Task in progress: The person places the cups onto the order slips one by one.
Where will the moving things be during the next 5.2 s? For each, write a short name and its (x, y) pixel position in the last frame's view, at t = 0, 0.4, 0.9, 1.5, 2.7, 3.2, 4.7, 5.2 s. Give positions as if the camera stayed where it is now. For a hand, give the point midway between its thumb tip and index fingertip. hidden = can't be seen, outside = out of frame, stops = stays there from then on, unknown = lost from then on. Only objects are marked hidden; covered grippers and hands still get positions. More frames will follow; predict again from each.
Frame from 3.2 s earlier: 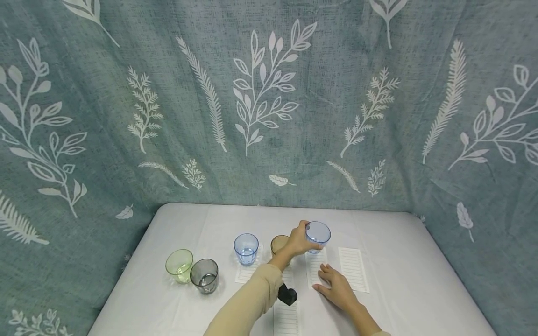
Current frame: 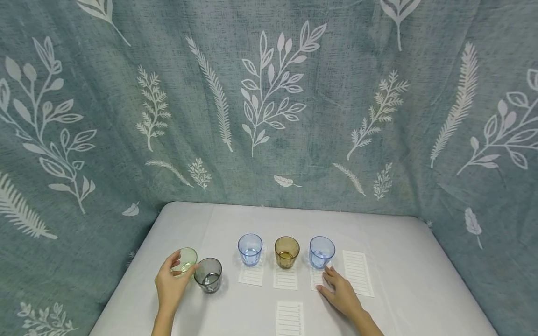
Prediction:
green transparent cup: (185, 263) (185, 263) (185, 263) (185, 263) (185, 263) (184, 262) (182, 250) (193, 231)
left hand: (197, 255) (179, 266) (190, 275) (190, 270) (190, 261) (191, 261) (189, 247) (201, 229)
right hand: (324, 276) (337, 272) (364, 281) (368, 291) (366, 288) stops

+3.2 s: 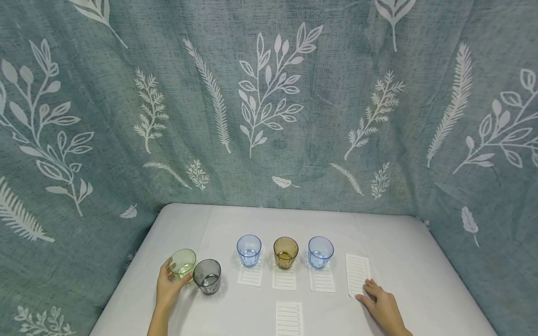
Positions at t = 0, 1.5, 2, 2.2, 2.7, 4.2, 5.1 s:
green transparent cup: (183, 264) (180, 251) (192, 232) (201, 228) (221, 220) (278, 208) (322, 216)
left hand: (190, 263) (188, 249) (200, 231) (208, 226) (228, 217) (283, 204) (325, 212)

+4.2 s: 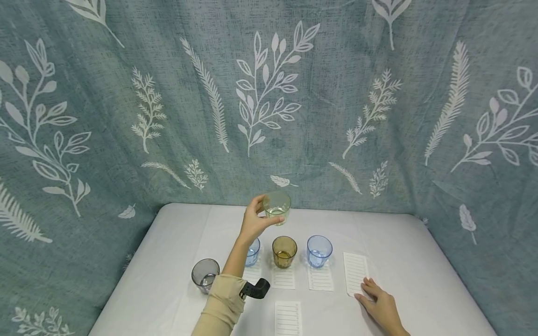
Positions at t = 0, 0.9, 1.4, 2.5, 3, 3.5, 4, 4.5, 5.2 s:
green transparent cup: (277, 207) (320, 215) (346, 235) (359, 265) stops
left hand: (281, 203) (323, 210) (349, 230) (361, 261) (360, 264) (359, 260) (355, 255) (336, 257) (252, 254)

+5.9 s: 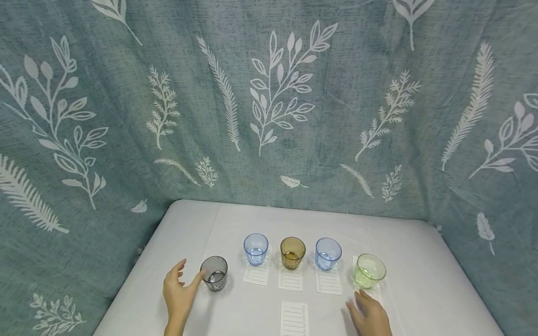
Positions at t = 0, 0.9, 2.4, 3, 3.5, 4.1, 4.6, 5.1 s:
gray transparent cup: (214, 273) (214, 272) (214, 272) (213, 273) (213, 272) (213, 272) (215, 273) (228, 272)
left hand: (204, 262) (221, 265) (222, 269) (221, 270) (221, 269) (221, 269) (222, 269) (234, 268)
right hand: (354, 294) (283, 314) (291, 326) (292, 326) (289, 327) (292, 333) stops

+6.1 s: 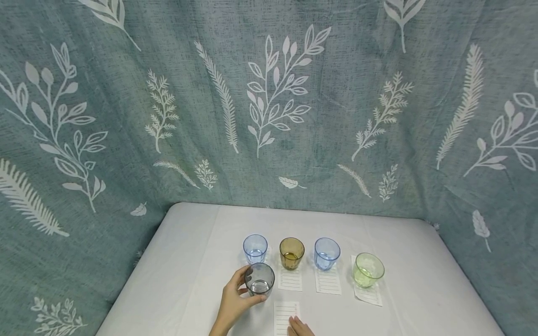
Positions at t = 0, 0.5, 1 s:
gray transparent cup: (260, 280) (272, 284) hidden
left hand: (265, 275) (277, 279) unknown

